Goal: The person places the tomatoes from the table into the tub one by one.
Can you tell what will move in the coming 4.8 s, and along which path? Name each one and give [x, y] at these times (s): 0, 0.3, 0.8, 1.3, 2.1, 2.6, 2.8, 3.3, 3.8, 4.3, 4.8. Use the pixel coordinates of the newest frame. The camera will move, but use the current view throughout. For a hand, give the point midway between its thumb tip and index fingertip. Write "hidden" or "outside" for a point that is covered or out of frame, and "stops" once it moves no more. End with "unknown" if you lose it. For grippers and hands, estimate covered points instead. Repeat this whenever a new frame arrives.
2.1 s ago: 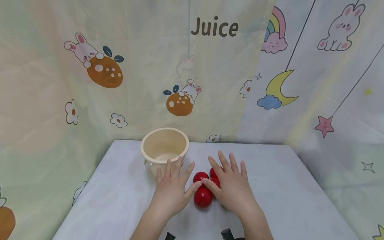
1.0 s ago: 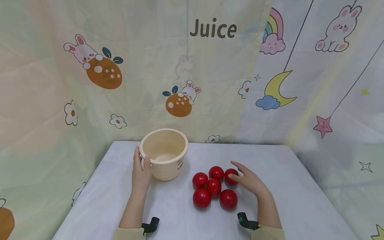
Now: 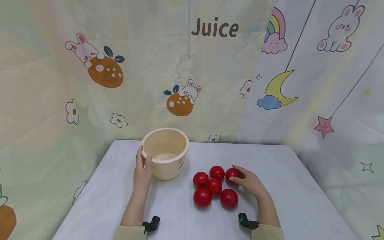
red tomato: [233, 176] [233, 173] [229, 156] [218, 142] [187, 136] [172, 140] [167, 141] [161, 147] [157, 152] [160, 157] [160, 157]
right hand: [232, 173] [233, 170] [230, 153] [219, 139] [189, 133] [173, 137] [169, 139] [162, 146] [159, 154] [161, 150] [175, 141]

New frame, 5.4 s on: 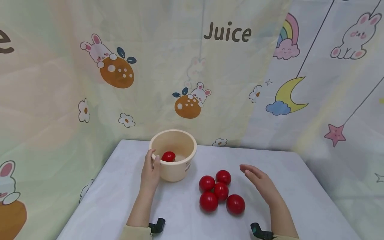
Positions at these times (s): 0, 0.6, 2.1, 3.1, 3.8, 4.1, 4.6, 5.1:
cream plastic tub: [173, 155] [173, 156] [172, 162] [172, 167] stops
left hand: [157, 153] [158, 153] [157, 162] [156, 167] stops
right hand: [244, 168] [250, 177] [245, 181] [245, 181] [235, 178] [230, 178] [227, 177] [227, 174]

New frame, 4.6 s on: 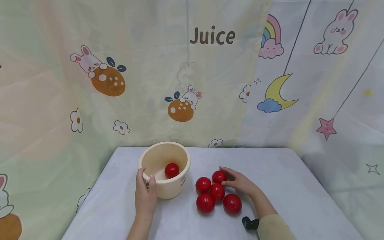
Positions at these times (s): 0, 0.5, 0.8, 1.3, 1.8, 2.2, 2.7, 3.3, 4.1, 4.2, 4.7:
red tomato: [220, 177] [220, 175] [222, 167] [220, 151] [208, 140] [196, 144] [183, 149] [164, 151] [159, 161] [159, 162] [155, 175]
right hand: [222, 177] [222, 174] [224, 166] [223, 149] [211, 138] [198, 141] [185, 147] [166, 149] [160, 161] stops

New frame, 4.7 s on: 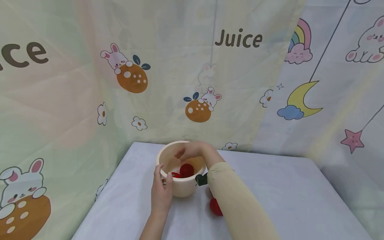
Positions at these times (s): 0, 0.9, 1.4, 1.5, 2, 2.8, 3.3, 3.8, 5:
red tomato: [247, 210] [247, 210] [247, 210] [247, 210] [247, 210] [247, 210] [247, 210] [248, 208] [247, 171]
right hand: [178, 160] [187, 153] [215, 155] [225, 162] [246, 189] [247, 205] [247, 206] [249, 205] [249, 169]

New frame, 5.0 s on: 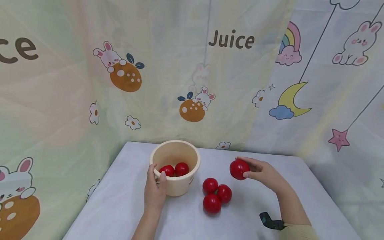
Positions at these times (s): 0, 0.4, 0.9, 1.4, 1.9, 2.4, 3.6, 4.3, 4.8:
red tomato: [239, 169] [233, 155] [225, 147] [211, 143] [197, 144] [191, 151] [172, 157] [173, 160] hidden
right hand: [242, 167] [236, 153] [226, 144] [212, 140] [197, 142] [190, 148] [170, 156] stops

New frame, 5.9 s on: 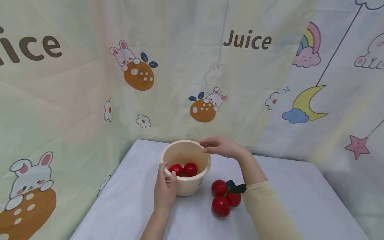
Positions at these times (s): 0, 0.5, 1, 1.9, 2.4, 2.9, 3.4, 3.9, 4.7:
red tomato: [234, 198] [234, 198] [234, 198] [234, 198] [234, 196] [235, 196] [234, 196] [234, 196] [239, 188]
right hand: [203, 148] [230, 161] [238, 178] [239, 191] [237, 195] [237, 196] [237, 196] [236, 196] [242, 187]

